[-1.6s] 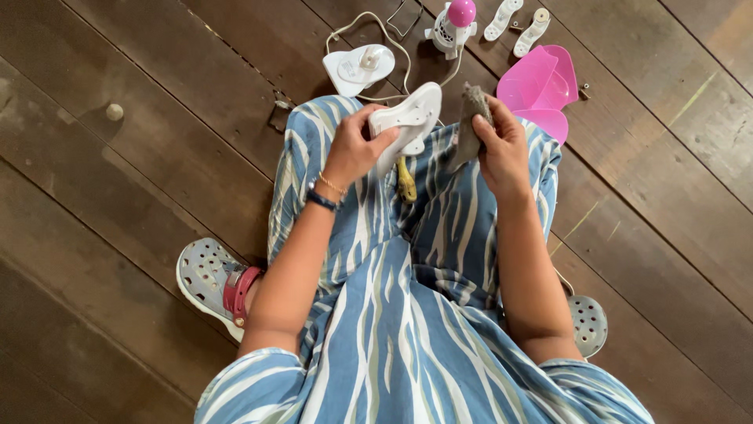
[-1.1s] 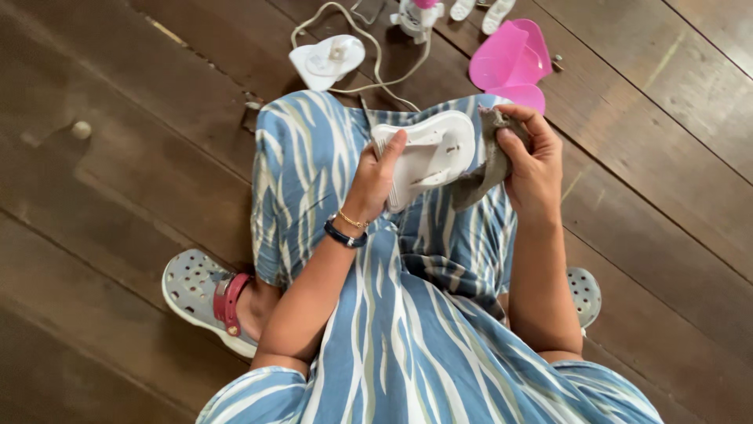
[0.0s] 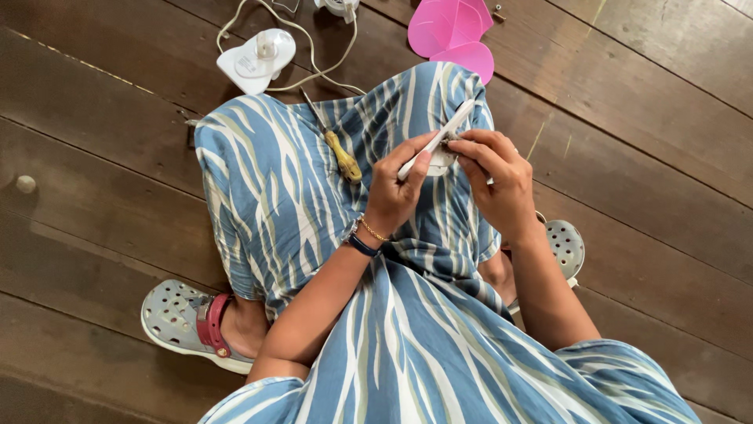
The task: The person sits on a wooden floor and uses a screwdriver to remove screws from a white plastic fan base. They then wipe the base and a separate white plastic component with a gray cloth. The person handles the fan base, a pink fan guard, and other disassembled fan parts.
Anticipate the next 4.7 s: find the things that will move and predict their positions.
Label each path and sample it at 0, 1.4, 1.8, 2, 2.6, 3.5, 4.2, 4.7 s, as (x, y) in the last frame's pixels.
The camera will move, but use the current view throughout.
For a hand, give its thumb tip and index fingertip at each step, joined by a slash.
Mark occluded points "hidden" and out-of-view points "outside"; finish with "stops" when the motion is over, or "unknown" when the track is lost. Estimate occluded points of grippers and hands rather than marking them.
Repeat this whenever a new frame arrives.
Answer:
left hand: (426, 152)/(435, 133) (427, 155)/(436, 136) (423, 153)/(434, 134) (425, 154)/(434, 135) (412, 151)/(434, 137) (411, 149)/(430, 137) (412, 148)/(431, 138) (422, 175)/(426, 138)
right hand: (465, 155)/(456, 143) (463, 168)/(446, 163) (461, 169)/(446, 161) (460, 168)/(445, 160) (460, 166)/(446, 154) (453, 173)/(428, 162) (465, 157)/(442, 144) (470, 150)/(450, 138)

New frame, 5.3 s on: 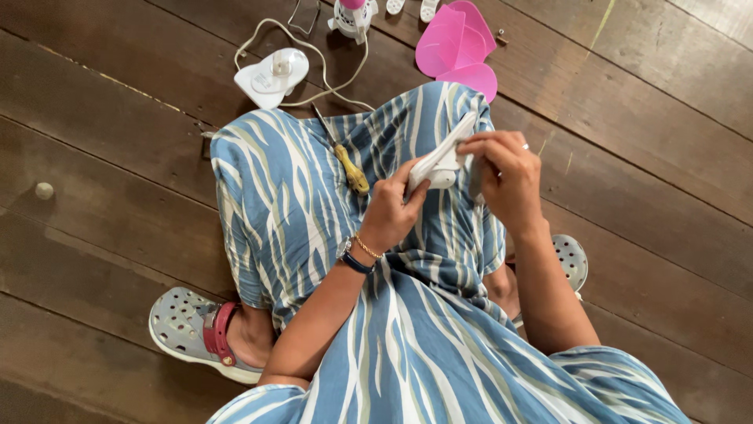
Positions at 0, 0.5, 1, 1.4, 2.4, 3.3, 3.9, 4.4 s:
left hand: (427, 179)/(426, 156) (428, 179)/(430, 156) (429, 181)/(432, 155) (431, 183)/(435, 154) (437, 188)/(440, 154) stops
right hand: (480, 154)/(462, 146) (478, 155)/(465, 145) (476, 155)/(468, 145) (460, 166)/(453, 161) (463, 165)/(458, 160) (456, 172)/(461, 161) (462, 162)/(491, 139) (460, 163)/(488, 141)

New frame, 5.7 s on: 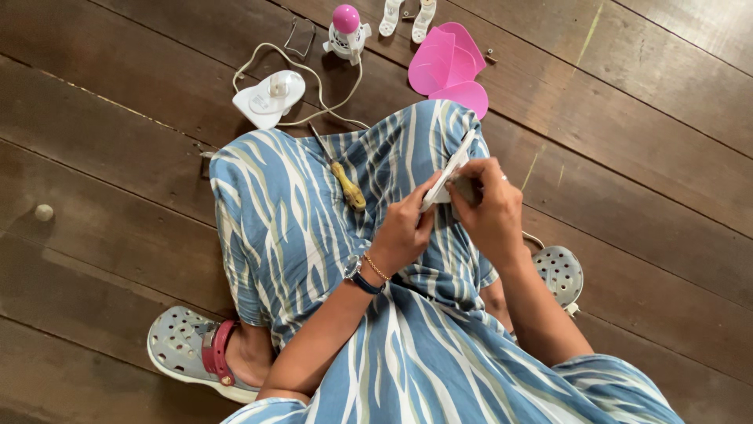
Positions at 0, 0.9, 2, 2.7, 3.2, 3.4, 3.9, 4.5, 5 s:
gray cloth: (466, 190) (456, 191) (424, 187) (439, 189) (462, 173) (440, 184) (436, 184) (456, 180) (458, 175)
left hand: (434, 207)/(440, 169) (427, 203)/(431, 171) (426, 204)/(424, 182) (425, 205)/(428, 174) (425, 204)/(426, 174) (425, 203)/(424, 175) (423, 202)/(424, 178) (421, 210)/(423, 184) (425, 206)/(428, 179)
right hand: (449, 183)/(469, 169) (440, 188)/(454, 174) (436, 197)/(425, 189) (438, 195)/(436, 187) (450, 205)/(433, 187) (448, 193)/(436, 184) (443, 200)/(432, 191) (454, 195)/(448, 187) (446, 194)/(442, 188)

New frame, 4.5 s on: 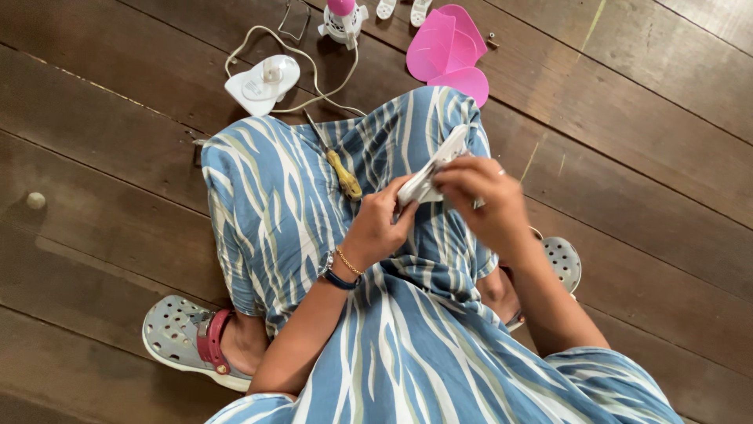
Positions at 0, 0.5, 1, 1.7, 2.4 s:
right hand: (449, 188)/(442, 180) (440, 187)/(436, 181) (444, 183)/(440, 178) (427, 204)/(425, 198) (442, 177)/(438, 171)

